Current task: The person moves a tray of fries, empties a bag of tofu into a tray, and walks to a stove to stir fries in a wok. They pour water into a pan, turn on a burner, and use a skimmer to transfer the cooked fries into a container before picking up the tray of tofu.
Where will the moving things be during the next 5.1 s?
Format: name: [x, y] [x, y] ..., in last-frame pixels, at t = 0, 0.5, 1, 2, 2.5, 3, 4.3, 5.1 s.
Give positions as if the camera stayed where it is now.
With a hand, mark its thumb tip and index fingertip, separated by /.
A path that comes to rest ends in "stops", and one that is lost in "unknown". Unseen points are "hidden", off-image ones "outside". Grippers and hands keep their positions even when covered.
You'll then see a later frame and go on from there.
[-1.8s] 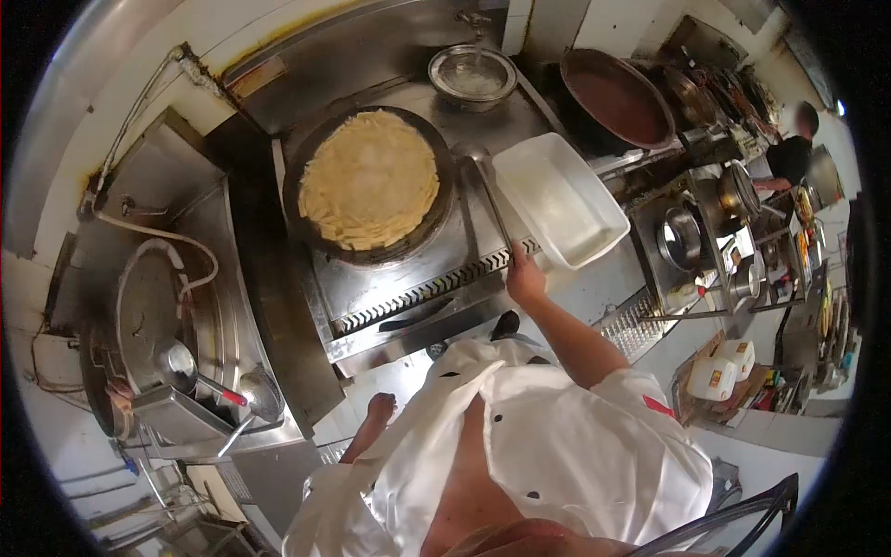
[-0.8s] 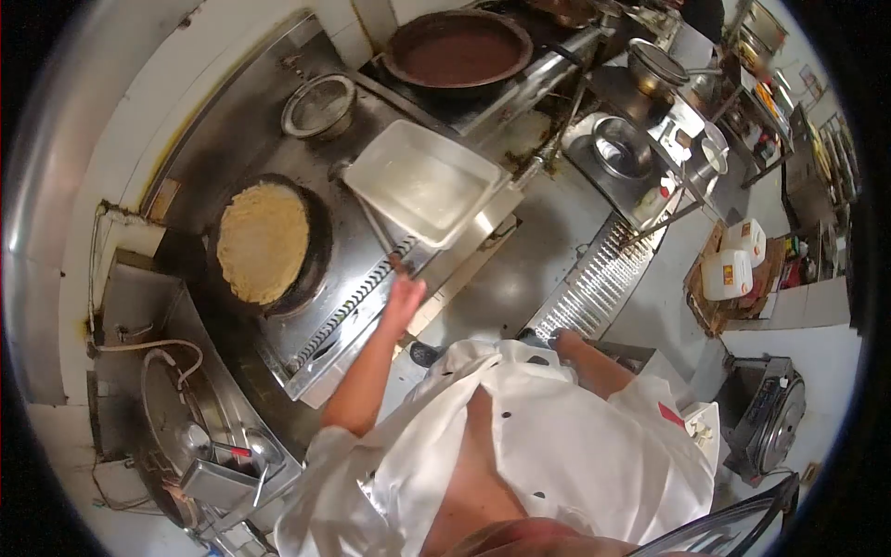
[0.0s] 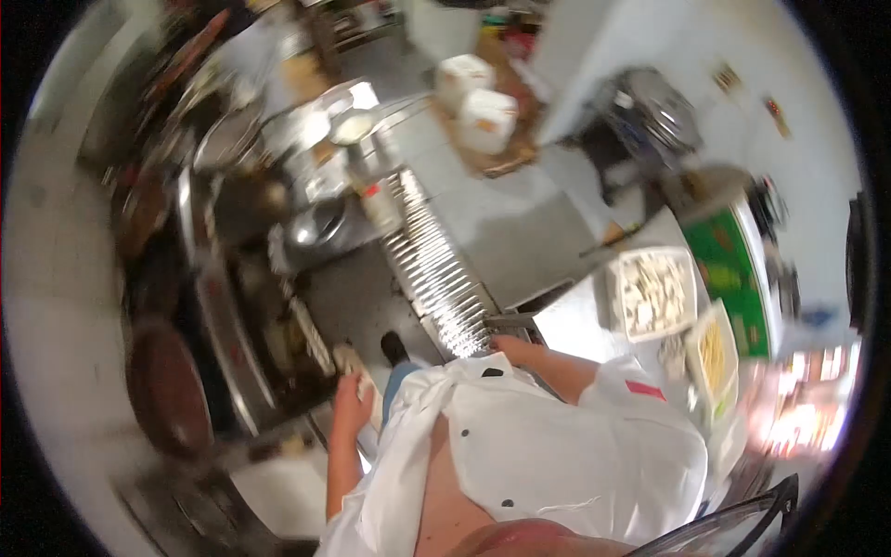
steel wok with orange handle: hidden [773, 201] [773, 201] [773, 201] [773, 201] [773, 201] [772, 204] [789, 257]
left hand: [370, 389]/[359, 374] [396, 271]/[399, 257] [439, 195]/[447, 193] [651, 138]/[650, 141] [749, 133]/[752, 130] [773, 125]/[778, 120] [771, 196]/[770, 195] [791, 239]/[790, 236]
right hand: [489, 354]/[491, 351] [512, 300]/[512, 298] [559, 230]/[558, 230] [660, 193]/[658, 196] [695, 212]/[692, 216] [715, 216]/[711, 221] [776, 188]/[768, 189] [789, 225]/[785, 233]

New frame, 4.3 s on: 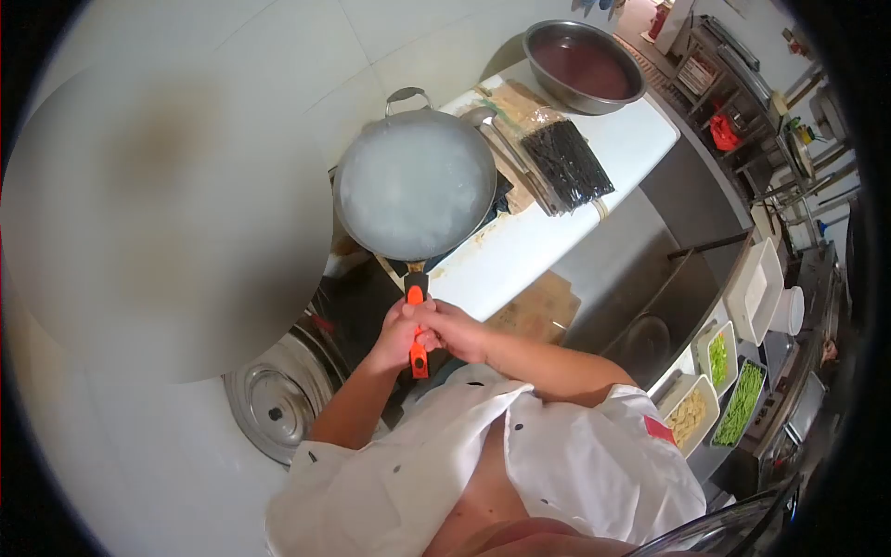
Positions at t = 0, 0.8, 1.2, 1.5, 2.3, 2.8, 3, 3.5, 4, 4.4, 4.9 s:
steel wok with orange handle: [415, 187] [580, 147] [717, 173] [761, 211] [780, 259] [785, 256] [789, 251] [797, 255] [811, 261] [812, 240] hidden
left hand: [429, 305]/[428, 310] [587, 268]/[580, 276] [719, 249]/[717, 249] [750, 240]/[748, 239] [770, 264]/[768, 260] [774, 263]/[773, 259] [779, 260]/[778, 255] [781, 256]/[781, 252] [779, 241]/[781, 232] [777, 247]/[774, 238] [776, 234]/[773, 229]
right hand: [410, 308]/[407, 314] [559, 314]/[555, 268] [702, 272]/[696, 242] [729, 239]/[728, 235] [761, 249]/[760, 253] [769, 249]/[766, 248] [766, 244]/[764, 242] [769, 240]/[769, 238] [764, 225]/[756, 221] [737, 258]/[729, 256] [771, 289]/[766, 287]

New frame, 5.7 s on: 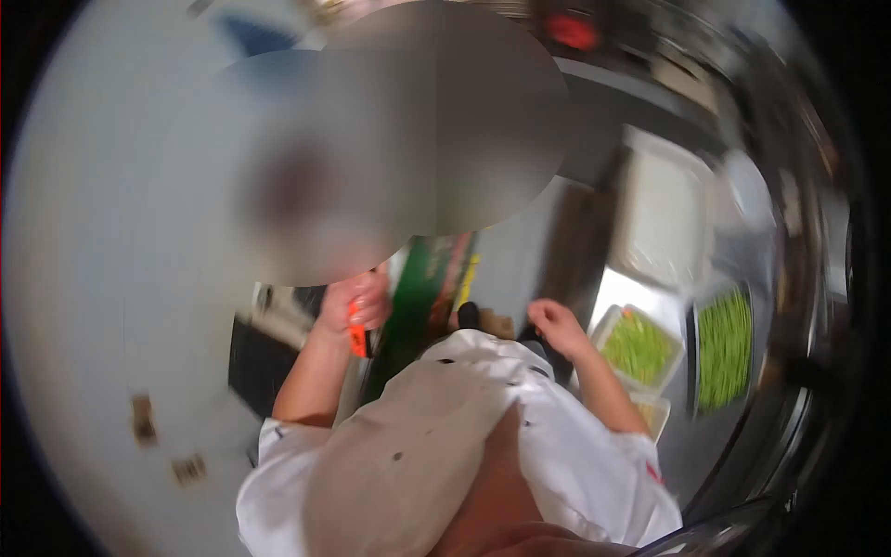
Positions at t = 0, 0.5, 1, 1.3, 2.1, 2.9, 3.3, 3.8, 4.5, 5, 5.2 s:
steel wok with orange handle: hidden [259, 405] [245, 400] [238, 382] stops
round white plastic bucket: [742, 192] [742, 192] [742, 192] [742, 192] [742, 192] [748, 185] [782, 181] [758, 341] [316, 532] [230, 514] [226, 496]
left hand: [363, 277]/[382, 265] [282, 433]/[282, 437] [268, 440]/[273, 444] [267, 368]/[253, 355] [681, 145]/[680, 141] [740, 155]/[741, 156] [778, 143]/[779, 146] [790, 282]/[787, 288] outside [229, 542]/[232, 538] [222, 519]/[225, 515]
right hand: [531, 313]/[530, 313] [435, 326]/[438, 326] [385, 357]/[390, 356] [418, 327]/[422, 326] [729, 249]/[722, 250] [752, 209]/[748, 213] [780, 211]/[776, 212] [726, 371]/[726, 370] [285, 502]/[289, 500] [220, 497]/[225, 495] [217, 479]/[221, 479]

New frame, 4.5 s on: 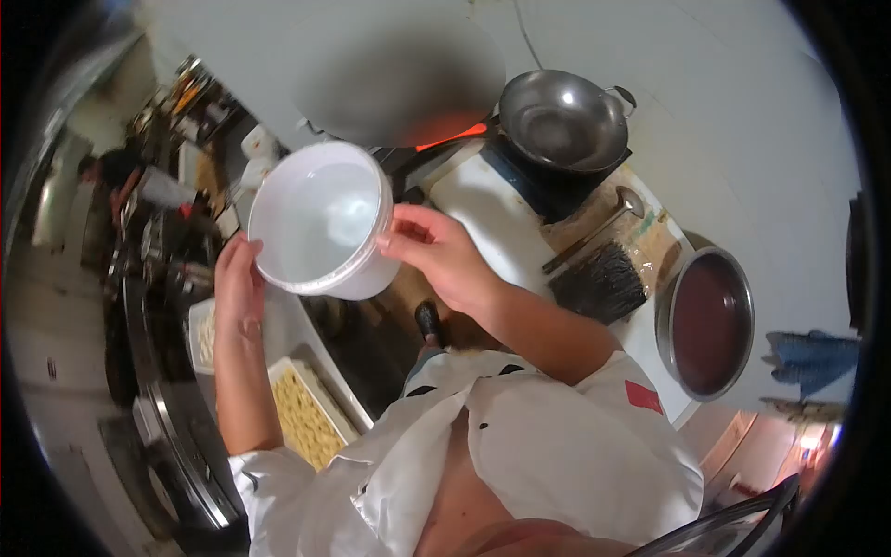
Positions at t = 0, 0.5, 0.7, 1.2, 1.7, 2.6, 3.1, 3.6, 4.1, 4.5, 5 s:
round white plastic bucket: [326, 221] [388, 48] [419, 46] [465, 45] [476, 49] [480, 47] [488, 41] [502, 36] [522, 33] [526, 28] [533, 24]
left hand: [254, 239]/[258, 231] [343, 22]/[350, 27] [386, 18]/[391, 23] [456, 13]/[454, 18] [479, 15]/[473, 20] [486, 13]/[477, 14] [497, 10]/[486, 10] [516, 7]/[503, 5] [538, 13]/[526, 5] [551, 22]/[542, 9] [562, 24]/[555, 9]
right hand: [381, 241]/[384, 240] [417, 63]/[420, 63] [448, 59]/[447, 59] [479, 64]/[473, 63] [491, 69]/[486, 69] [491, 75]/[488, 71] [490, 76]/[489, 71] [478, 101]/[470, 98] [497, 193]/[491, 187] [508, 204]/[501, 198] [514, 218]/[507, 211]

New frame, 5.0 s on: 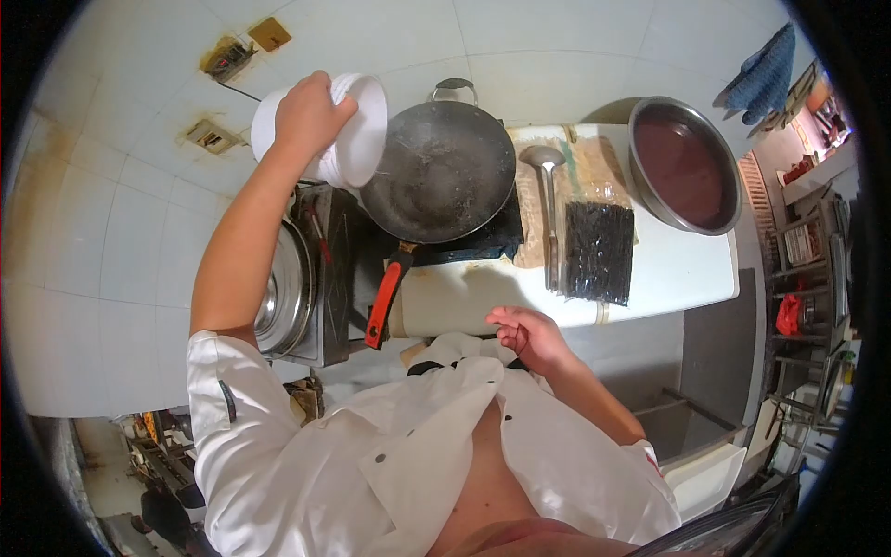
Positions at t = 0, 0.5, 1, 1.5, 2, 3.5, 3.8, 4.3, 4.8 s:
round white plastic bucket: [324, 131] [335, 136] [333, 137] [342, 102] [641, 242] [593, 131] stops
left hand: [349, 100]/[325, 92] [328, 97]/[306, 103] [375, 131]/[355, 120] [296, 81]/[283, 80] [596, 224]/[595, 221] [516, 136]/[494, 116] [268, 105]/[252, 93] [255, 85]/[247, 73] [249, 83]/[237, 72]
right hand: [510, 312]/[496, 311] [517, 318]/[502, 318] [512, 321]/[499, 320] [504, 347]/[491, 343] [555, 382]/[542, 376] [636, 376]/[628, 376] [590, 379]/[584, 379] [530, 424]/[532, 429] [513, 416]/[508, 425]

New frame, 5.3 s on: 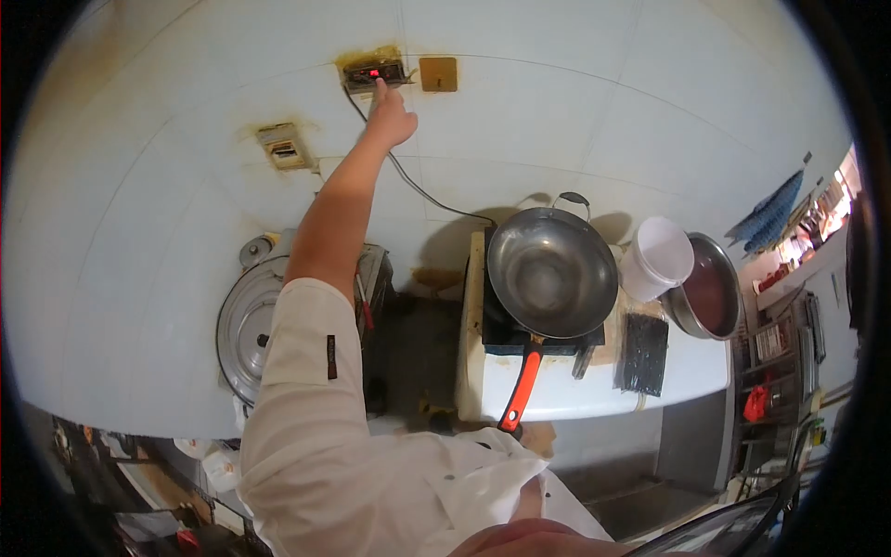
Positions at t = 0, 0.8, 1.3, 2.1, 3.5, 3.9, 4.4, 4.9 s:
left hand: [404, 112]/[391, 97] [344, 515]/[340, 512] [284, 544]/[284, 540] outside unknown
right hand: [570, 479]/[568, 485] [600, 412]/[605, 411] [355, 405]/[360, 400] outside/[210, 556] outside unknown

